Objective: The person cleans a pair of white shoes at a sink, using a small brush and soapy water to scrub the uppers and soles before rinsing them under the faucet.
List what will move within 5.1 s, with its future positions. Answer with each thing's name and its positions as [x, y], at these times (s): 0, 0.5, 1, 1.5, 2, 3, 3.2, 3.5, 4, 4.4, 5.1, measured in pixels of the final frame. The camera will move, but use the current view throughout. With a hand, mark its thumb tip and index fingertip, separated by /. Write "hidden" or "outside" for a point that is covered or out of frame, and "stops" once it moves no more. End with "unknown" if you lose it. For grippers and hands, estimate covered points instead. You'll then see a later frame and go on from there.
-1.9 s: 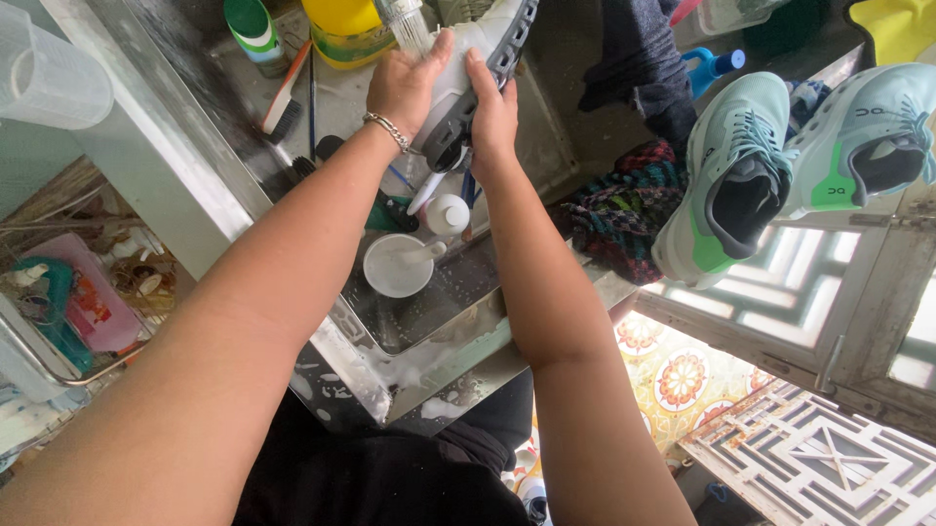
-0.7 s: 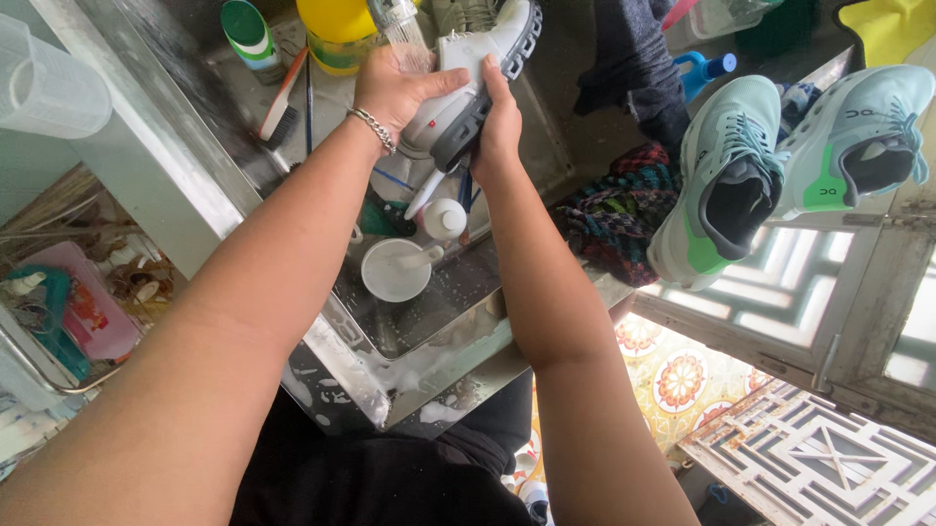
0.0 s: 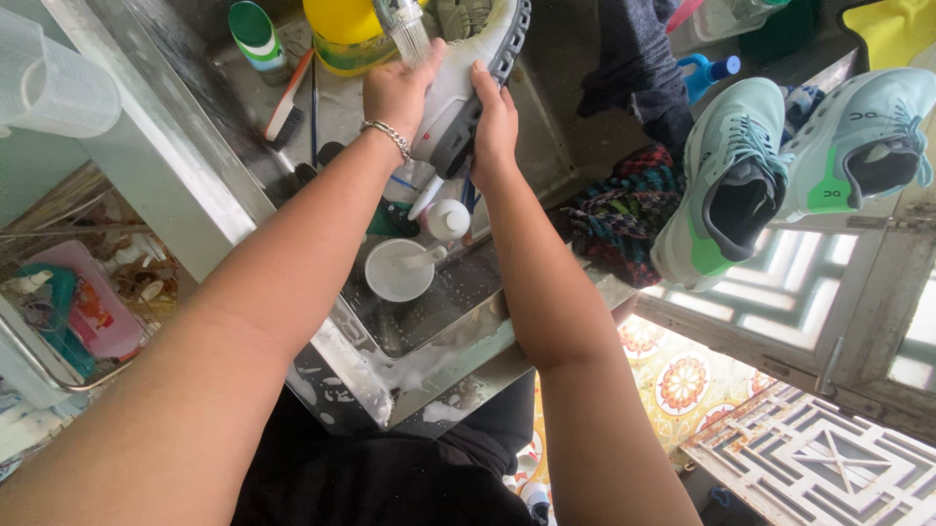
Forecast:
white sneaker with dark sole: [465, 85] [457, 96] [414, 140] [416, 159] [410, 174] [445, 104] [456, 92] [463, 94] [475, 86] [510, 76] [514, 98]
left hand: [448, 50]/[442, 80] [462, 88]/[435, 105] [435, 212]/[390, 207] [393, 88]/[396, 105] [429, 76]/[413, 88] [398, 68]/[411, 62] [403, 84]/[423, 62] [425, 83]/[421, 76] [408, 100]/[416, 75] [448, 99]/[444, 87] [462, 105]/[479, 99]
right hand: [484, 69]/[468, 74] [477, 74]/[447, 81] [430, 92]/[428, 100] [431, 105]/[416, 115] [415, 111]/[397, 132] [463, 60]/[481, 59] [484, 48]/[502, 49] [498, 46]/[516, 48] [518, 42]/[534, 44] [551, 45]/[570, 45] [530, 99]/[578, 77]

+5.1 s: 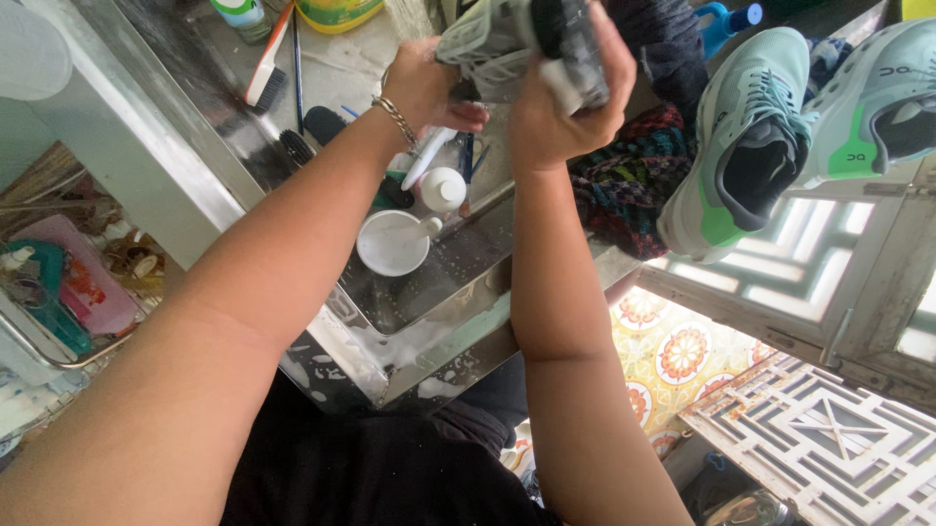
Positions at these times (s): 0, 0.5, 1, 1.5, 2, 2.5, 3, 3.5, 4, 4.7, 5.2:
white sneaker with dark sole: [519, 51] [443, 136] [476, 59] [470, 38] [421, 67] [395, 94] [404, 108] [443, 87] [451, 88] [371, 225] [343, 326]
left hand: [461, 62]/[480, 55] [440, 26]/[463, 17] [357, 91]/[371, 38] [387, 68]/[377, 41] [366, 57]/[332, 56] [280, 69]/[339, 102] [370, 149]/[363, 105] [337, 127]/[393, 145] [339, 107]/[396, 128] [368, 346]/[316, 292] [315, 469]/[318, 357]
right hand: [538, 47]/[593, 21] [463, 131]/[484, 117] [508, 53]/[537, 50] [490, 17]/[490, 15] [464, 31]/[441, 28] [433, 24]/[414, 53] [447, 48]/[431, 55] [516, 27]/outside [527, 38]/outside [448, 180]/[447, 133] [422, 261]/[408, 215]

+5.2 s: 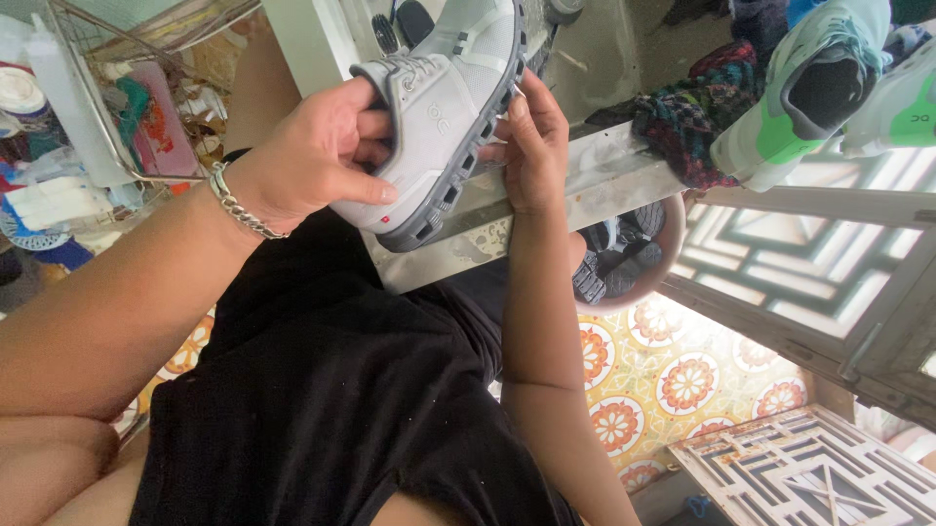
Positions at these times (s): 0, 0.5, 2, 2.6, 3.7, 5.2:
white sneaker with dark sole: [439, 114] [414, 105] [376, 57] [418, 77] [429, 99] [441, 99]
small white scrub brush: hidden hidden [500, 93] [527, 113] [459, 102] [459, 116]
left hand: [389, 196]/[425, 101] [384, 160]/[393, 96] [366, 153]/[358, 67] [396, 158]/[397, 78] [409, 158]/[408, 96] [418, 191]/[420, 106]
right hand: [514, 101]/[511, 65] [468, 111]/[486, 56] [505, 114]/[518, 92] [507, 157]/[526, 105] [445, 145]/[449, 101] [456, 150]/[468, 102]

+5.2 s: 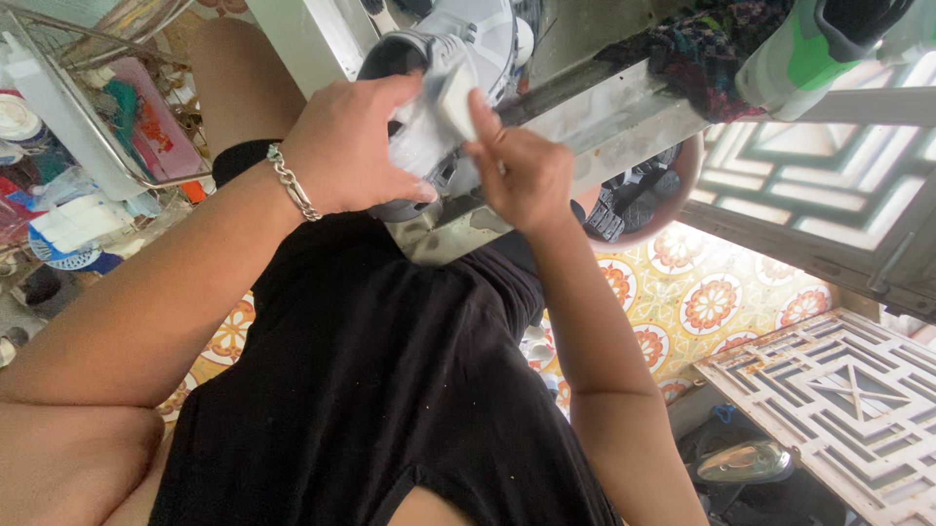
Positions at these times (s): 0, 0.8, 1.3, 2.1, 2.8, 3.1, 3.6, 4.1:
white sneaker with dark sole: [439, 91] [445, 94] [443, 85] [444, 91] [461, 101] [465, 99] [464, 82] [452, 85]
small white scrub brush: [459, 102] [480, 85] [457, 124] [464, 106] [441, 152] [450, 140] [431, 159] [442, 155]
left hand: [430, 195]/[417, 101] [433, 201]/[422, 117] [435, 190]/[415, 90] [432, 191]/[416, 89] [419, 196]/[434, 93] [417, 200]/[433, 94] [428, 194]/[422, 92] [429, 192]/[410, 123]
right hand: [463, 144]/[470, 92] [473, 134]/[484, 82] [471, 158]/[475, 114] [469, 146]/[476, 95] [476, 165]/[477, 117] [484, 160]/[484, 109] [465, 181]/[466, 131] [469, 184]/[472, 140]

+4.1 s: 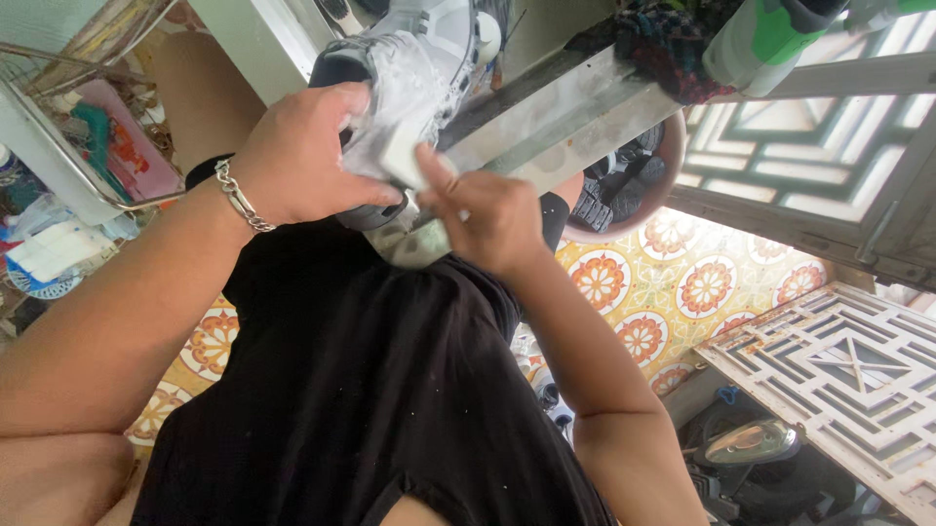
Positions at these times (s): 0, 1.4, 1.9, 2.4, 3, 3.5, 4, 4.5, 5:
white sneaker with dark sole: [409, 88] [388, 134] [424, 116] [424, 114] [438, 122] [435, 132] [416, 131] [396, 122] [390, 124]
small white scrub brush: [407, 158] [573, 128] [515, 87] [492, 93] [531, 58] [510, 70] [478, 105] [617, 127] [532, 160]
left hand: [396, 196]/[371, 128] [400, 205]/[388, 158] [360, 63]/[441, 68] [353, 48]/[448, 57] [357, 61]/[466, 73] [339, 61]/[462, 69] [278, 60]/[429, 44] [449, 249]/[459, 158] [465, 218]/[447, 160]
right hand: [438, 185]/[435, 141] [567, 161]/[574, 130] [513, 134]/[531, 89] [509, 129]/[522, 79] [510, 112]/[523, 62] [496, 126]/[506, 75] [488, 154]/[499, 99] [565, 162]/[597, 120] [527, 193]/[548, 156]

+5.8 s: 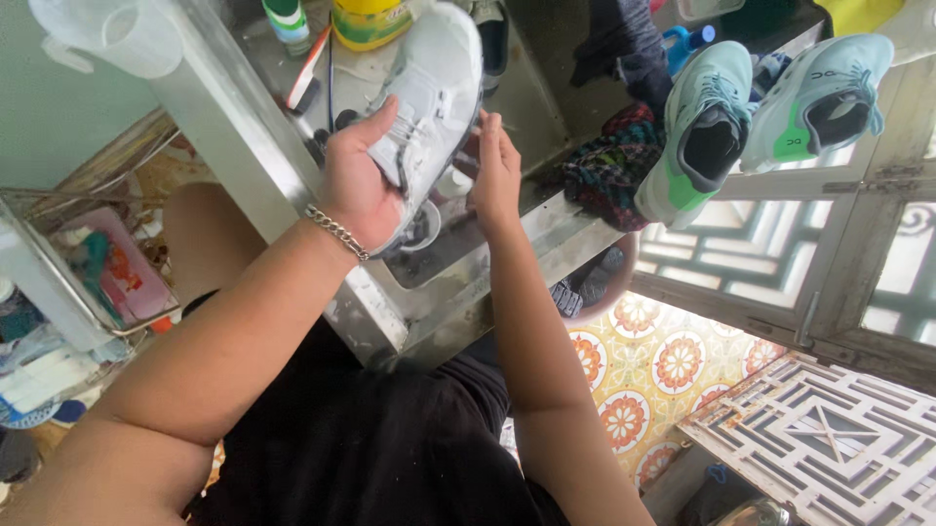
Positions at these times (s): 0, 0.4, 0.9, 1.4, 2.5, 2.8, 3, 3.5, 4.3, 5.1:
white sneaker with dark sole: [424, 117] [433, 127] [436, 109] [430, 107] [462, 78] [478, 72] [483, 66] [452, 81] [487, 71] [492, 70]
small white scrub brush: [451, 231] [423, 202] stops
left hand: [387, 97]/[428, 88] [411, 76]/[445, 76] [411, 87]/[438, 85] [403, 65]/[435, 65] [431, 48]/[454, 57] [459, 44]/[472, 56] [459, 43]/[462, 59] [427, 56]/[451, 66] [474, 27]/[467, 57] [494, 55]/[486, 55]
right hand: [483, 120]/[460, 113] [465, 99]/[438, 108] [481, 86]/[447, 105] [475, 87]/[442, 99] [485, 61]/[478, 67] [507, 45]/[501, 52] [509, 35]/[505, 43] [466, 69]/[496, 40] [510, 38]/[537, 59] [521, 42]/[501, 66]

